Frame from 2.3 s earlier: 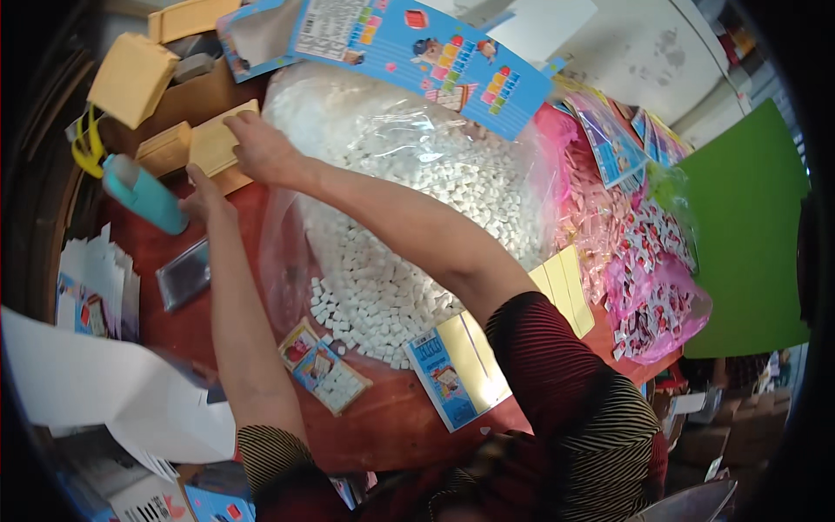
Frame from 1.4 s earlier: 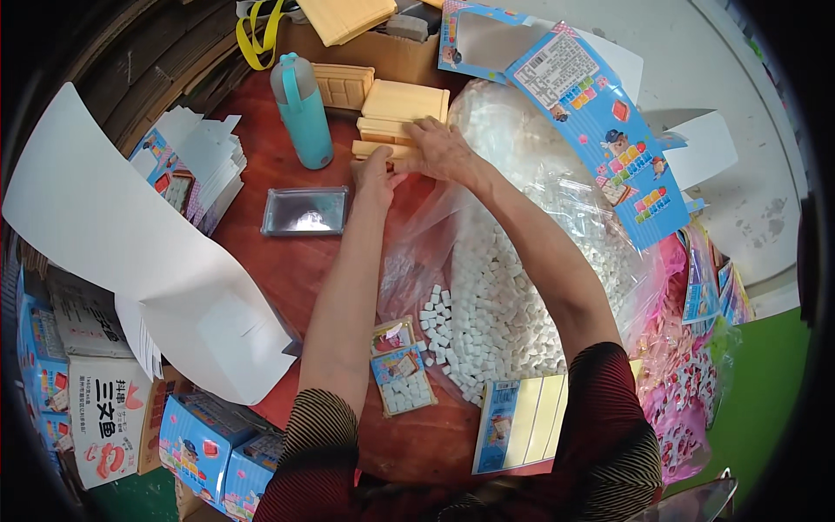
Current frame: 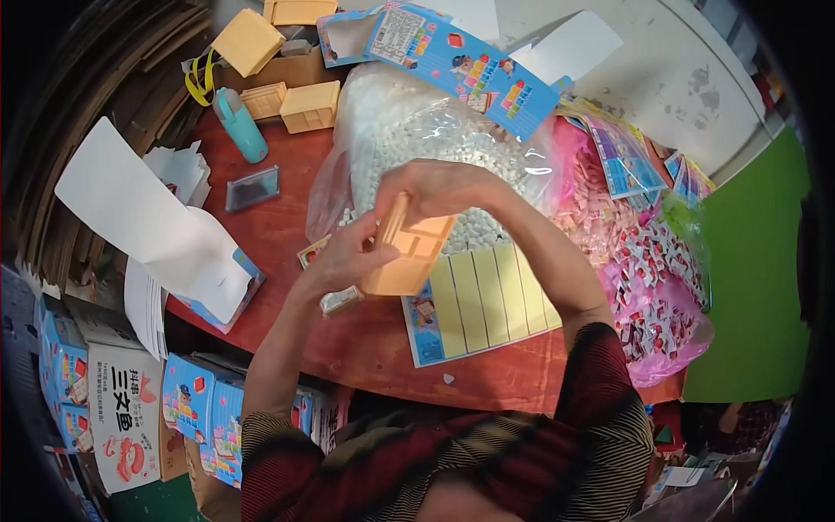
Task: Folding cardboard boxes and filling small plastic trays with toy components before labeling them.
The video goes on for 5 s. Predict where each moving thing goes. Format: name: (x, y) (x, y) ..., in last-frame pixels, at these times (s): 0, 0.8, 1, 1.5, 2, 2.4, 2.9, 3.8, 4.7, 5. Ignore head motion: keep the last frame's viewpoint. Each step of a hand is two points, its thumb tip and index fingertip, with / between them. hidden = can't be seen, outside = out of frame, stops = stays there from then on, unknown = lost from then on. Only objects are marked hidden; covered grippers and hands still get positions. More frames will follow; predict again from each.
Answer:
stack of tan plastic trays: (410, 248) (351, 215) (349, 214) (352, 217) (356, 222) (354, 229) (363, 234) (354, 234) stops
tan compartment tray: hidden hidden hidden hidden hidden hidden (363, 186) (411, 201) (436, 195) (434, 193)
left hand: (389, 248)/(385, 212) (352, 213)/(348, 209) (348, 212)/(343, 208) (345, 213)/(350, 209) (353, 222)/(355, 218) (358, 232)/(354, 229) (356, 228)/(348, 230) (392, 189)/(404, 196) (410, 183)/(427, 180) (405, 179)/(424, 176)
right hand: (412, 225)/(382, 209) (377, 235)/(380, 238) (371, 236)/(375, 240) (375, 226)/(383, 226) (366, 220)/(374, 222) (359, 234)/(366, 229) (377, 218)/(381, 213) (459, 195)/(464, 181) (465, 184)/(474, 158) (478, 184)/(481, 166)

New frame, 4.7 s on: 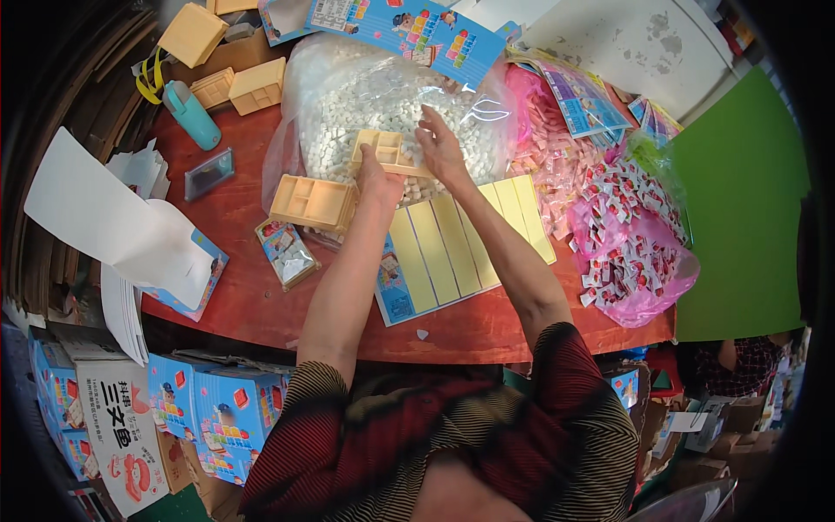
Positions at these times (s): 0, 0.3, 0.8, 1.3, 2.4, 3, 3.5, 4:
tan compartment tray: (390, 154) (388, 151) (388, 168) (367, 175) (391, 239) hidden hidden hidden
handful of white pieces: hidden hidden (403, 170) (383, 177) (396, 250) hidden hidden hidden
small pink packet: hidden hidden hidden hidden hidden (533, 216) (526, 243) (526, 232)
left hand: (362, 144)/(380, 140) (357, 141)/(377, 136) (354, 149)/(379, 146) (332, 157)/(354, 151) (378, 223)/(396, 220) unknown
right hand: (417, 138)/(424, 112) (431, 136)/(432, 118) (449, 182)/(446, 163) (466, 204)/(471, 195) (589, 280)/(587, 275) (550, 229)/(554, 229) (543, 254)/(544, 242) (534, 252)/(537, 246)

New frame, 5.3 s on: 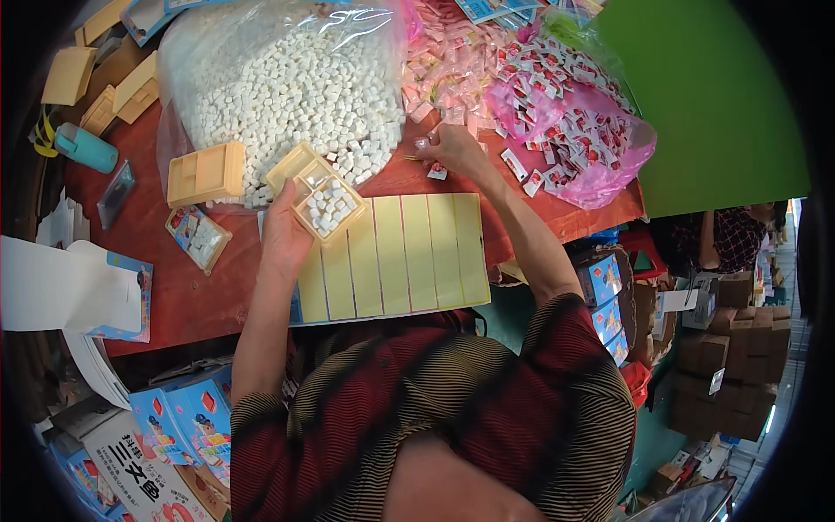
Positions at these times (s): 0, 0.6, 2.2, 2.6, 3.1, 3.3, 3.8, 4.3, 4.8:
tan compartment tray: (316, 193) (331, 198) (331, 202) (309, 194) (304, 167) (293, 171) (305, 194) (274, 267) (267, 269)
handful of white pieces: (329, 207) (343, 213) (338, 223) (320, 213) (322, 214) (322, 215) (324, 217) (295, 281) (289, 283)
red and white sachet: (437, 171) (437, 171) (318, 169) (291, 166) (293, 146) (288, 157) (291, 164) (252, 248) (244, 252)
blue label strip: (256, 250) (256, 250) (256, 250) (256, 250) (256, 250) (256, 250) (256, 250) (256, 250) (271, 274)
left hand: (293, 180)/(313, 169) (304, 180)/(321, 172) (309, 176)/(320, 167) (287, 176)/(299, 163) (281, 165)/(296, 151) (290, 171)/(290, 158) (296, 195)/(291, 177) (262, 266)/(258, 251) (255, 272)/(249, 254)
right hand: (422, 158)/(438, 161) (415, 157)/(437, 165) (370, 53)/(385, 55) (375, 42)/(379, 40) (327, 196)/(317, 166) (317, 210)/(312, 173) (328, 198)/(321, 160) (306, 232)/(299, 210) (307, 226)/(303, 213)

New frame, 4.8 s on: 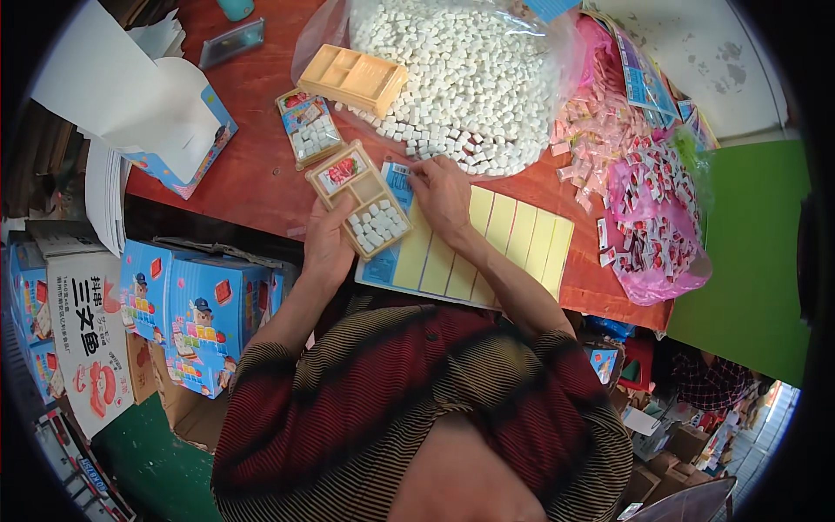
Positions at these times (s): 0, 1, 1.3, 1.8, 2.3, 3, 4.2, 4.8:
tan compartment tray: (361, 200) (424, 180) (425, 184) (439, 182) (447, 179) (444, 172) (477, 165) (464, 193)
handful of white pieces: (376, 224) (432, 204) (432, 209) (449, 210) (457, 208) (454, 202) (467, 206) hidden
red and white sachet: (342, 171) (415, 148) (416, 147) (427, 146) (435, 140) (431, 134) (479, 130) hidden
blue label strip: (394, 209) (503, 233) (509, 170) (455, 175) (459, 176) (443, 172) (502, 172) (470, 201)
yellow label backing sheet: (467, 241) (496, 253) (471, 269) stops
left hand: (350, 196)/(350, 176) (426, 172)/(431, 156) (422, 169)/(428, 156) (425, 171)/(432, 161) (428, 171)/(437, 161) (424, 163)/(430, 151) (458, 180)/(454, 165) (439, 199)/(451, 185)
right hand: (415, 183)/(418, 170) (533, 169)/(537, 164) (582, 148)/(586, 139) (502, 149)/(506, 144) (481, 158)/(500, 142) (494, 167)/(461, 158) (504, 180)/(490, 179) (480, 204)/(498, 180)

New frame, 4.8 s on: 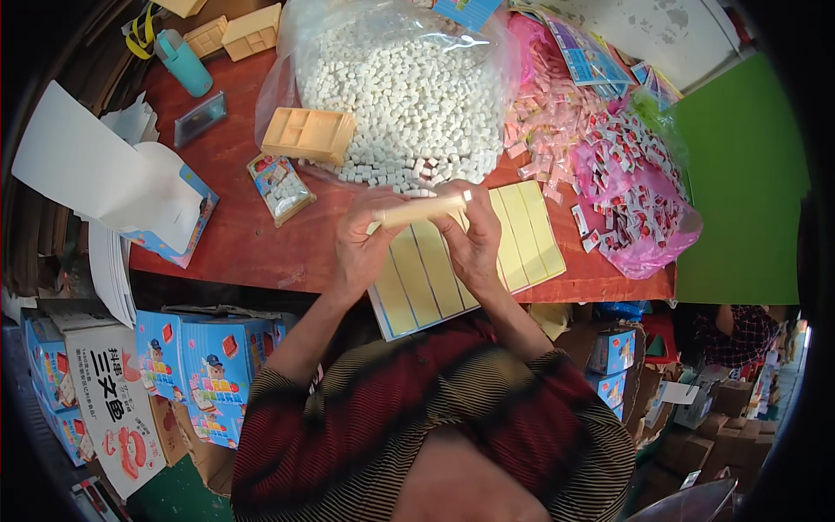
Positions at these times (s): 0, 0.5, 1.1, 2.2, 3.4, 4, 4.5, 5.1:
tan compartment tray: (420, 210) (429, 250) (264, 183) (284, 183) stops
blue label strip: (422, 214) (401, 245) (259, 180) (278, 175) stops
yellow label backing sheet: (431, 274) (431, 274) (427, 266) (508, 161) (552, 307) (555, 318) stops
yellow label backing sheet: (528, 236) (528, 236) (528, 236) (518, 170) (547, 305) hidden hidden hidden
multicolored label sheet: (590, 55) (590, 55) (590, 55) (590, 55) (590, 55) (590, 55) (587, 45) (577, 20)
left hand: (401, 221)/(409, 206) (389, 246)/(400, 228) (261, 185)/(250, 173) (337, 195)/(340, 184) (359, 236)/(353, 217) (377, 254)/(372, 228) (458, 219)/(456, 177) (457, 220)/(455, 183)
right hand: (440, 217)/(448, 190) (432, 256)/(424, 237) (435, 217)/(431, 182) (538, 218)/(533, 206) (564, 325)/(562, 316) (661, 331)/(659, 325) (568, 71)/(586, 50) (633, 68)/(633, 66)

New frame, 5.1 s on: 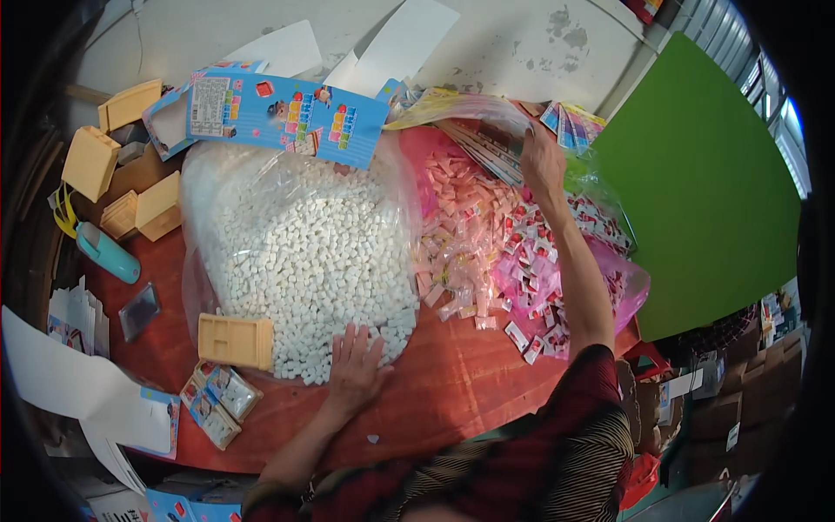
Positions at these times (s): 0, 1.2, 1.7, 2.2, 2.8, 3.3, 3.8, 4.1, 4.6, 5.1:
multicolored label sheet: (463, 111) (411, 296) (413, 298) (406, 324) (409, 368) (401, 383) (410, 412) (421, 423) (427, 441) (426, 429)
left hand: (394, 371)/(381, 339) (322, 293)/(311, 264) (322, 311)/(326, 284) (277, 361)/(277, 334) (298, 421)/(288, 386) (301, 417)/(299, 382) (309, 444)/(304, 411) (299, 457)/(293, 425) (295, 452)/(291, 430) (305, 449)/(295, 433)
right hand: (535, 141)/(534, 137) (492, 285)/(503, 260) (505, 285)/(503, 261) (513, 331)/(504, 301) (546, 345)/(538, 315) (554, 361)/(545, 323) (556, 369)/(549, 330) (544, 379)/(535, 352) (539, 396)/(533, 381) (509, 387)/(510, 381)

